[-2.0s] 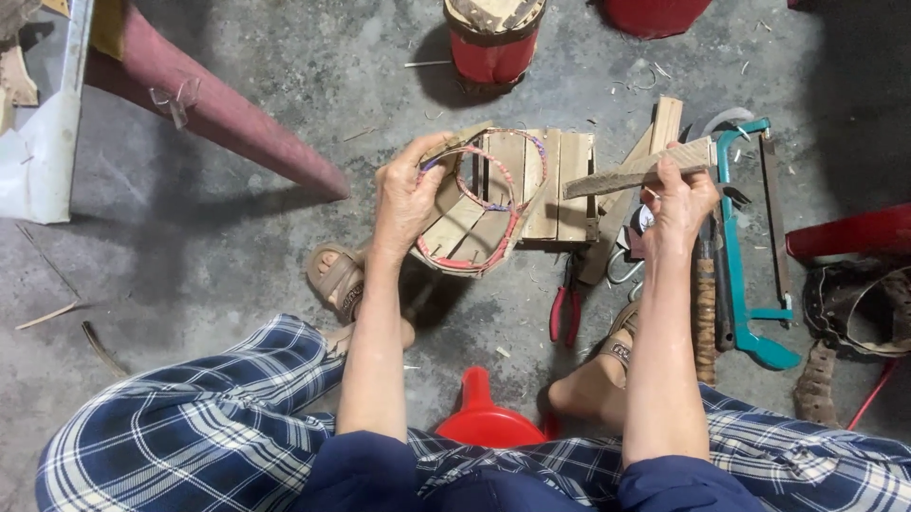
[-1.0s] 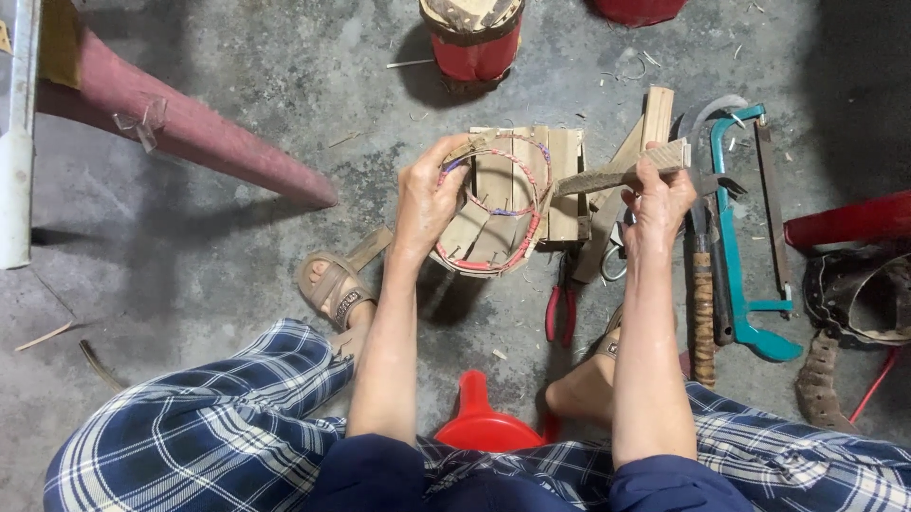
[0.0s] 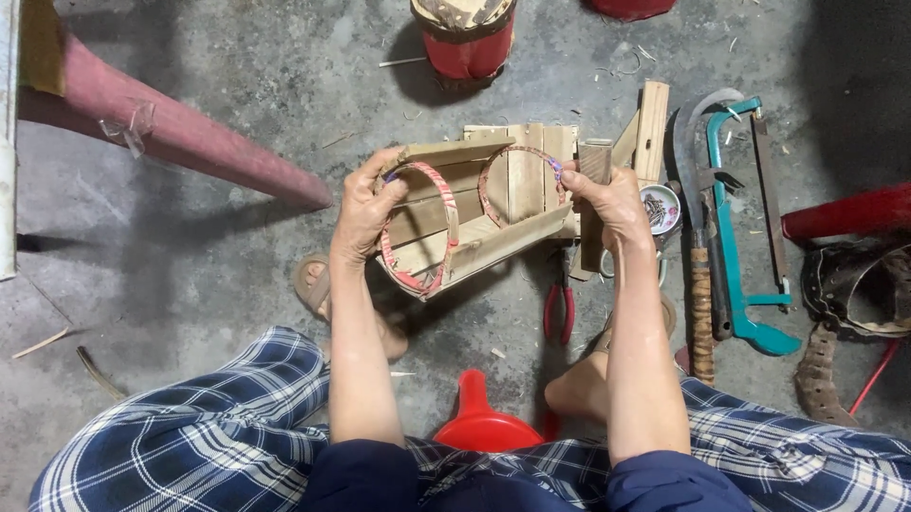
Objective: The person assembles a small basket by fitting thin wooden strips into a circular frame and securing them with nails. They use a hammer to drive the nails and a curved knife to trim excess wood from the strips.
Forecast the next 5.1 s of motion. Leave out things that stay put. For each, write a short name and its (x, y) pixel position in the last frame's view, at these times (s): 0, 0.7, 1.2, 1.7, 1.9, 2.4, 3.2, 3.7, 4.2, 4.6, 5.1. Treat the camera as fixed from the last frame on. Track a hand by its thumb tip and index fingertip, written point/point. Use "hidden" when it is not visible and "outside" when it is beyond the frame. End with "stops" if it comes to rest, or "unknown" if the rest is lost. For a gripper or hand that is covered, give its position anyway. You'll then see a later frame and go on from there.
wooden slat basket with ring frame: (470, 213) (473, 204) (476, 188) (501, 187) (502, 189) (499, 183) (501, 185) (505, 185) (504, 195) (493, 194) (501, 174)
thin wooden strip: (592, 192) (584, 201) (576, 214) (557, 246) (557, 250) (579, 221) (586, 210) (589, 209) (597, 203) (586, 219) (561, 238)
left hand: (411, 184)/(411, 157) (411, 173)/(409, 152) (408, 156)/(407, 144) (463, 147)/(466, 126) (464, 147)/(470, 131) (455, 145)/(455, 116) (439, 154)/(444, 126) (398, 138)/(428, 114) (418, 170)/(443, 156) (389, 172)/(428, 160) (456, 179)/(449, 136)
right hand: (561, 175)/(569, 170) (557, 172)/(565, 180) (555, 188)/(558, 173) (550, 218)/(556, 207) (551, 221)/(555, 211) (571, 179)/(578, 178) (600, 157)/(593, 153) (611, 158)/(598, 156) (606, 158)/(595, 156) (587, 166)/(592, 170) (565, 195)/(570, 198)

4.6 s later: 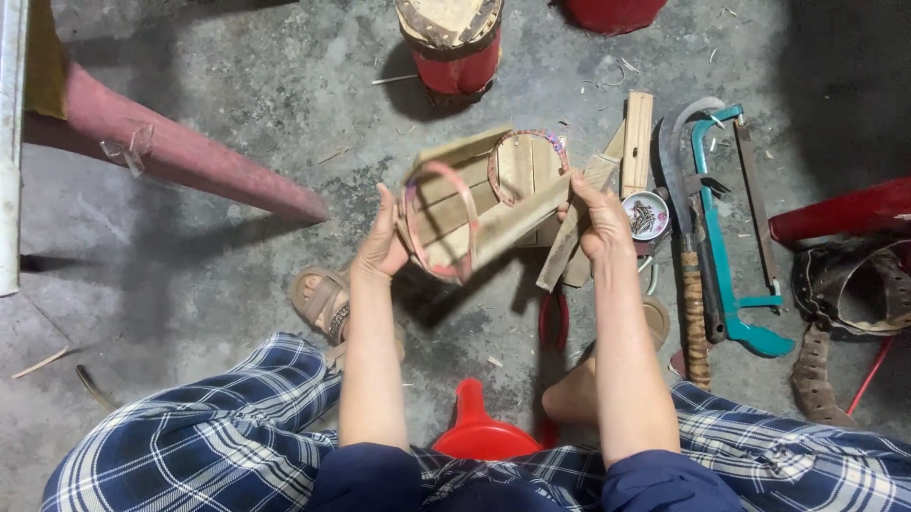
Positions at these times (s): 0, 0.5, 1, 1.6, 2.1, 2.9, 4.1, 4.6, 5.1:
wooden slat basket with ring frame: (484, 202) (492, 184) (484, 185) (482, 173) (499, 173) (509, 168) (481, 160) stops
thin wooden strip: (575, 223) (554, 244) (584, 211) (597, 208) (568, 179) (552, 191) (515, 207) (505, 213) (506, 212)
left hand: (382, 183)/(420, 172) (447, 188)/(439, 148) (426, 179)/(419, 141) (445, 155)/(451, 121) (471, 157)/(475, 124) (496, 150)/(480, 106) (502, 205)/(501, 191) (503, 212)/(503, 194) (502, 214)/(501, 194)
right hand: (573, 172)/(578, 175) (556, 202)/(561, 205) (555, 188)/(561, 173) (606, 160)/(582, 171) (562, 180)/(562, 165) (549, 209)/(556, 182) (545, 221)/(539, 211) (539, 215)/(539, 209) (514, 230)/(511, 218)

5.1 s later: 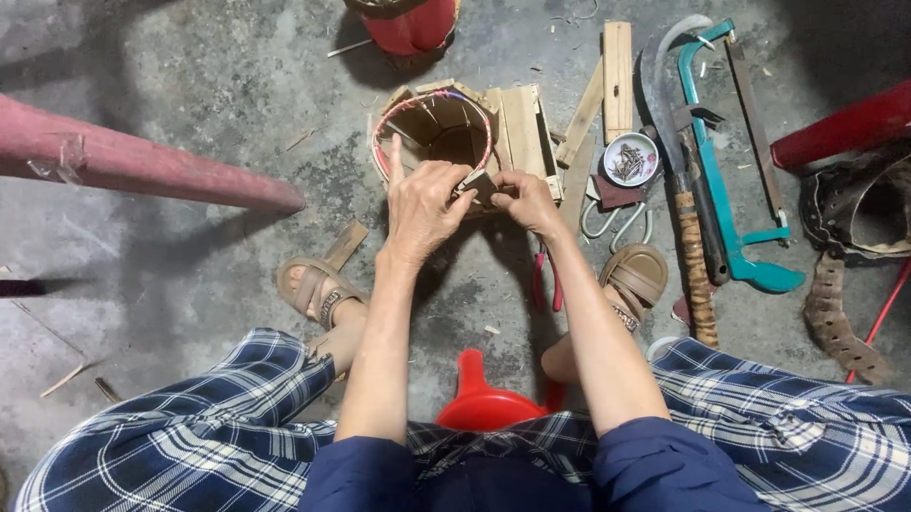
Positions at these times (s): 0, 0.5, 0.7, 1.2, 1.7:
right hand: (495, 203)/(489, 191) (493, 202)/(489, 192) (529, 179)/(521, 160) (517, 203)/(506, 179) (569, 135)/(570, 115)

